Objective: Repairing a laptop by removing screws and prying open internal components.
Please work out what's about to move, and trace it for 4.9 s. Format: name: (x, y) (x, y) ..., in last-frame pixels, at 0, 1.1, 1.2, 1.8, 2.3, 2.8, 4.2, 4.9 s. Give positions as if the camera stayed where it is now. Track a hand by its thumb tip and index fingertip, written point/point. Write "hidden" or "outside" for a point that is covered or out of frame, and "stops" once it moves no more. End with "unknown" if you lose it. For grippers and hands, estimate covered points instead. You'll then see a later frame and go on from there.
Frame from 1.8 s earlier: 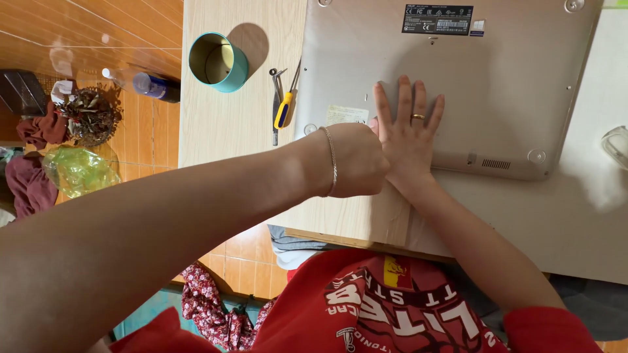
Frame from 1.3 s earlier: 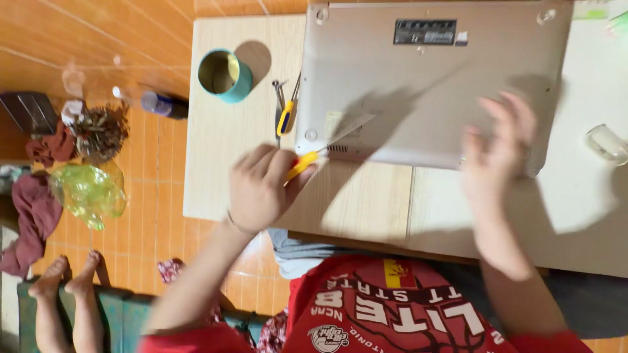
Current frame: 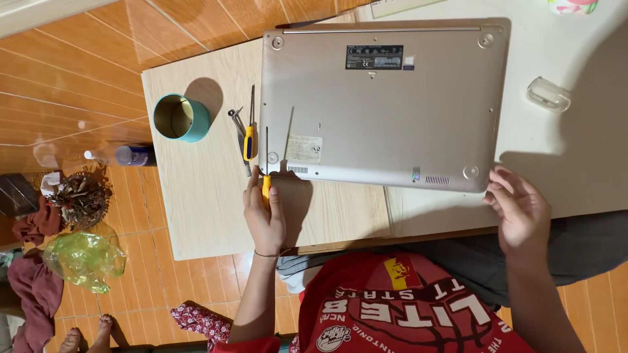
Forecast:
yellow and red screwdriver: (267, 178) (272, 202) (272, 201) (281, 200) (281, 201) (282, 202) (358, 223) (326, 210)
small clear plastic case: (548, 94) (548, 94) (548, 94) (548, 94) (537, 86) (546, 94) (392, 173) (530, 109)
tiny screw: hidden hidden hidden hidden hidden hidden (394, 176) (379, 163)
left hand: (273, 188)/(268, 179) (279, 206)/(271, 205) (278, 207)/(272, 208) (288, 203)/(276, 200) (287, 204)/(280, 209) (288, 206)/(277, 204) (363, 232)/(349, 226) (324, 217)/(318, 213)
right hand: (497, 186)/(499, 169) (513, 157)/(512, 154) (510, 150)/(515, 135) (488, 142)/(497, 117) (549, 88)/(555, 76) (533, 113)/(568, 71) (393, 184)/(403, 165) (518, 135)/(539, 118)

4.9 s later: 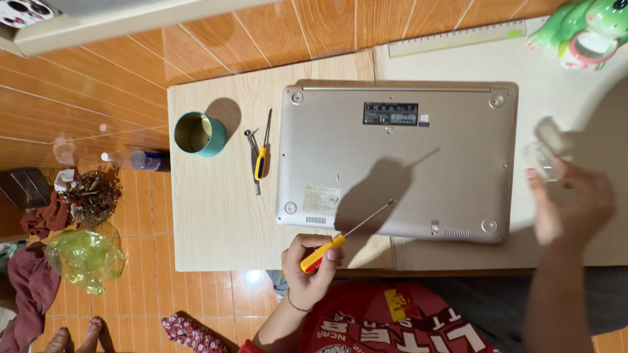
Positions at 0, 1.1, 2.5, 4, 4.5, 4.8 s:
yellow and red screwdriver: (337, 241) (248, 184) (255, 187) (245, 193) (239, 168) (241, 161)
tiny screw: (392, 201) (279, 143) (283, 153) (271, 151) (270, 146) (271, 145)
left hand: (333, 248)/(328, 243) (243, 187)/(246, 188) (251, 189)/(253, 192) (239, 196)/(242, 198) (242, 169)/(236, 166) (251, 158)/(241, 159)
right hand: (529, 185)/(551, 172) (298, 149)/(293, 143) (304, 161)/(282, 147) (300, 164)/(290, 151) (300, 155)/(293, 152) (301, 154)/(295, 153)

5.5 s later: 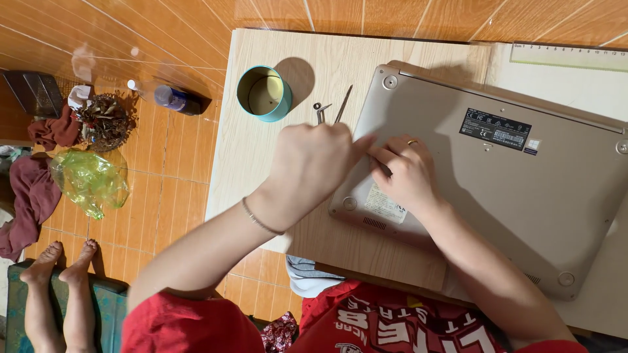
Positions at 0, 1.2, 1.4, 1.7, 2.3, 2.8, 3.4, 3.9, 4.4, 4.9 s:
left hand: (367, 143)/(335, 156) (378, 145)/(386, 130) (377, 139)/(363, 127) (372, 140)/(396, 107) (370, 125)/(362, 114) (364, 130)/(366, 99) (366, 134)/(359, 122) (376, 148)/(403, 116) (368, 156)/(406, 153) (379, 156)/(399, 161)

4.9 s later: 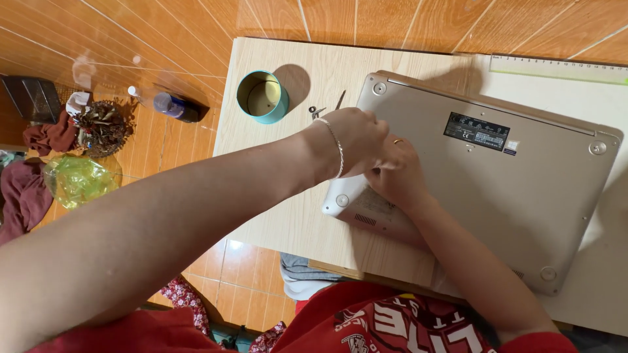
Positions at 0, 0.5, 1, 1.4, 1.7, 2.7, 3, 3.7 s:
silver ASUS laptop: (470, 181) (470, 181) (470, 181) (470, 181) (470, 181) (464, 194) (463, 186) (489, 208)
yellow and red screwdriver: hidden (351, 143) (295, 178) (259, 200) (262, 218) (460, 275) stops
left hand: (372, 159)/(391, 164) (330, 146)/(330, 144) (292, 162)/(307, 137) (280, 186)/(274, 160) (286, 181)/(277, 158) (366, 235)/(360, 210) (358, 243)/(350, 212) (342, 252)/(339, 219)
right hand: (365, 165)/(369, 160) (366, 163)/(360, 150) (365, 161)/(359, 152) (349, 170)/(344, 147) (348, 176)/(346, 153) (564, 297)/(581, 284) (561, 288)/(589, 274) outside

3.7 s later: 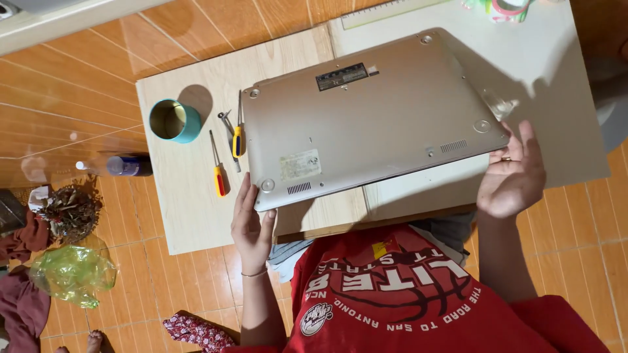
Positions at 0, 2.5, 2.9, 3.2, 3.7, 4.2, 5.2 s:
silver ASUS laptop: (367, 122) (351, 22) (366, 100) (370, 126) (373, 138) (376, 148) (349, 120)
left hand: (272, 208)/(255, 183) (183, 16)/outside outside outside (393, 19)/(373, 22) (309, 191)/(293, 177) (280, 139)/(264, 112)
right hand: (529, 156)/(523, 130) outside (544, 93)/(509, 74) (517, 168)/(490, 167) (481, 205)/(456, 224) (467, 227)/(457, 236) (372, 225)/(375, 233)

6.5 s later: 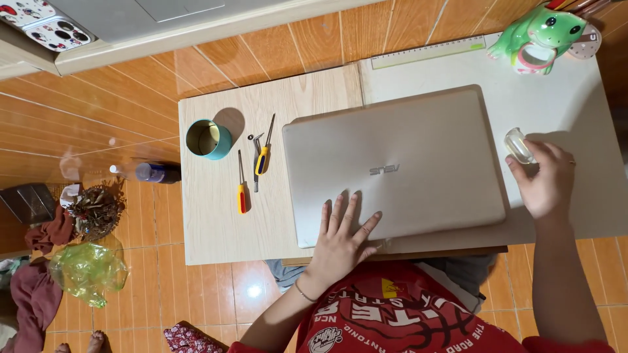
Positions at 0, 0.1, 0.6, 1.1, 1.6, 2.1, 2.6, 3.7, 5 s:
silver ASUS laptop: (391, 169) (391, 169) (391, 169) (391, 169) (391, 169) (391, 169) (391, 169) (385, 155) (380, 107)
small clear plastic case: (519, 146) (521, 142) (532, 122) hidden hidden hidden (530, 120) stops
clear green ruler: (428, 52) (428, 52) (428, 52) (427, 54) (424, 67) (424, 65) (425, 67) (425, 67) hidden
left hand: (373, 244)/(378, 210) (368, 244)/(380, 212) (370, 235)/(376, 200) (369, 232)/(373, 196) (368, 229)/(371, 194) (368, 228)/(369, 192) (362, 224)/(363, 196) (406, 224)/(407, 188) unknown
right hand: (512, 162)/(528, 152) (515, 158)/(530, 148) (522, 122)/(539, 110) (416, 73)/(412, 57) (415, 81)/(410, 66) (421, 83)/(418, 72) (480, 150)/(494, 138) (516, 199)/(510, 182) (441, 174)/(486, 151)

